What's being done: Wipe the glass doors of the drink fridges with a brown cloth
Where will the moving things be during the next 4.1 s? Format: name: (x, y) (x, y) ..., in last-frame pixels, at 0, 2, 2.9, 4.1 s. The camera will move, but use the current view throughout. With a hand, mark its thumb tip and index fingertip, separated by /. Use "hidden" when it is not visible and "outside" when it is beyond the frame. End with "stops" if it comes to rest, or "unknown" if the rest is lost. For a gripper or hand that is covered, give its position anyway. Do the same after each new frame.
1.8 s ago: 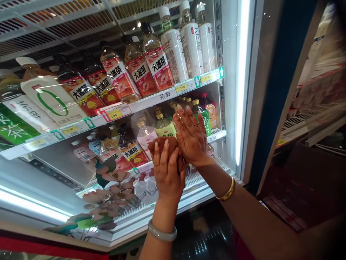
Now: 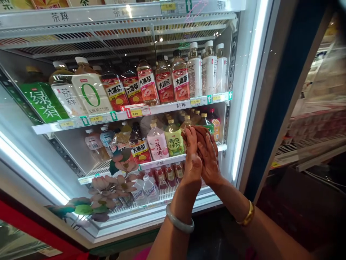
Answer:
brown cloth: (197, 139) (218, 139) (243, 136) (227, 139)
left hand: (200, 150)/(188, 130) (191, 157)/(190, 142) (194, 160)/(194, 146) (193, 161)/(187, 145)
right hand: (196, 160)/(198, 144) (207, 150)/(218, 135) (228, 147)/(243, 132) (215, 153)/(229, 138)

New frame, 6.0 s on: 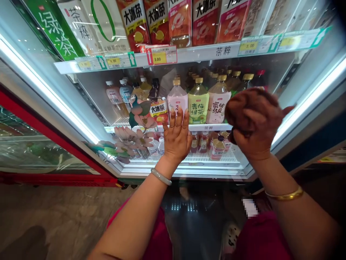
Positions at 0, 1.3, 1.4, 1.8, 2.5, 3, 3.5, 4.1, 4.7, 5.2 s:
brown cloth: hidden (205, 127) (222, 114) (215, 108) outside hidden hidden outside outside outside
left hand: (187, 132)/(187, 111) (182, 131)/(183, 113) (183, 128)/(185, 110) (185, 111)/(192, 84) (273, 30)/outside outside unknown

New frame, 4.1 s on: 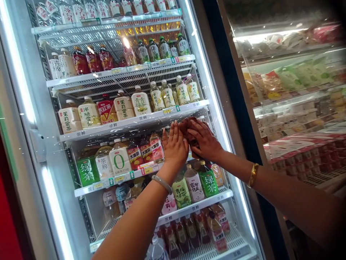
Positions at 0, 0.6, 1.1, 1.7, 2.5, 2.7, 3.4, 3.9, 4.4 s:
brown cloth: (191, 133) (181, 139) (168, 138) (162, 146) (155, 141) (138, 146) (131, 160) (117, 162) (99, 164)
left hand: (184, 140)/(181, 125) (172, 144)/(169, 129) (161, 147)/(157, 131) (153, 150)/(147, 134) (143, 153)/(137, 137) (135, 155)/(130, 140) (122, 164)/(117, 147) (109, 168)/(104, 151) (93, 174)/(90, 157)
right hand: (193, 143)/(188, 131) (182, 148)/(177, 137) (170, 148)/(164, 137) (167, 156)/(158, 147) (160, 150)/(151, 142) (142, 156)/(133, 146) (135, 169)/(122, 161) (122, 170)/(109, 163) (104, 175)/(89, 166)

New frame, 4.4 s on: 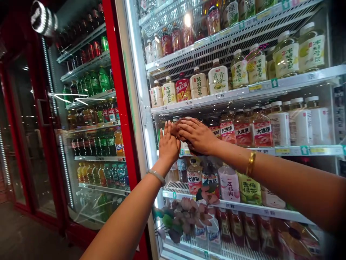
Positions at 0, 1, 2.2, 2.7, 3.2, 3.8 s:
brown cloth: (184, 131) (176, 130) hidden hidden (157, 71) (166, 61)
left hand: (176, 138)/(174, 124) (171, 143)/(169, 131) (175, 110)/(175, 99) (165, 103)/(164, 86) (149, 86)/(146, 67) (155, 83)/(151, 64)

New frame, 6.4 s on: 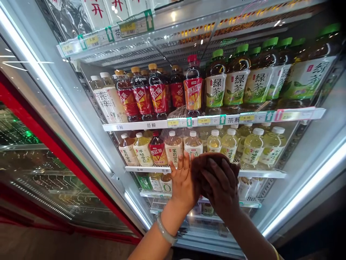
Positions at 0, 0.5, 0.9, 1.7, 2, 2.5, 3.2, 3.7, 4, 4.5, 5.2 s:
brown cloth: (213, 173) (231, 172) (260, 171) (304, 163) (290, 166) (312, 159) outside outside outside outside (277, 78)
left hand: (190, 173)/(190, 158) (202, 173)/(206, 159) (213, 174)/(220, 158) (240, 174)/(254, 157) (253, 172)/(272, 156) (264, 167)/(282, 147) (286, 140)/(329, 111) (305, 105)/outside (297, 89)/outside (287, 89)/outside (242, 86)/(253, 38)
right hand: (208, 179)/(205, 169) (222, 177)/(222, 167) (246, 176)/(251, 165) (288, 171)/(295, 158) (287, 174)/(285, 161) (305, 170)/(305, 153) (330, 140)/outside outside outside outside (265, 89)/(281, 53)

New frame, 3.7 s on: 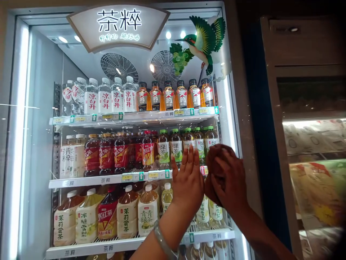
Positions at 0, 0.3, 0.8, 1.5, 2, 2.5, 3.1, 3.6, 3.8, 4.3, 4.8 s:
brown cloth: (219, 170) (220, 146) (213, 147) (170, 157) (148, 159) (128, 162) (103, 148) (76, 149) (60, 168) (26, 176) (14, 167)
left hand: (196, 169)/(197, 149) (188, 161)/(188, 139) (183, 161)/(182, 140) (160, 159)/(159, 139) (138, 161)/(138, 141) (119, 165)/(120, 145) (89, 161)/(85, 141) (58, 164)/(54, 144) (48, 169)/(49, 149) (19, 175)/(25, 154) (8, 167)/(12, 148)
right hand: (213, 169)/(214, 155) (213, 154)/(214, 139) (205, 153)/(206, 137) (170, 161)/(165, 148) (147, 164)/(142, 151) (128, 169)/(122, 156) (104, 157)/(96, 144) (78, 158)/(66, 145) (62, 173)/(52, 160) (32, 180)/(17, 168) (13, 175)/outside

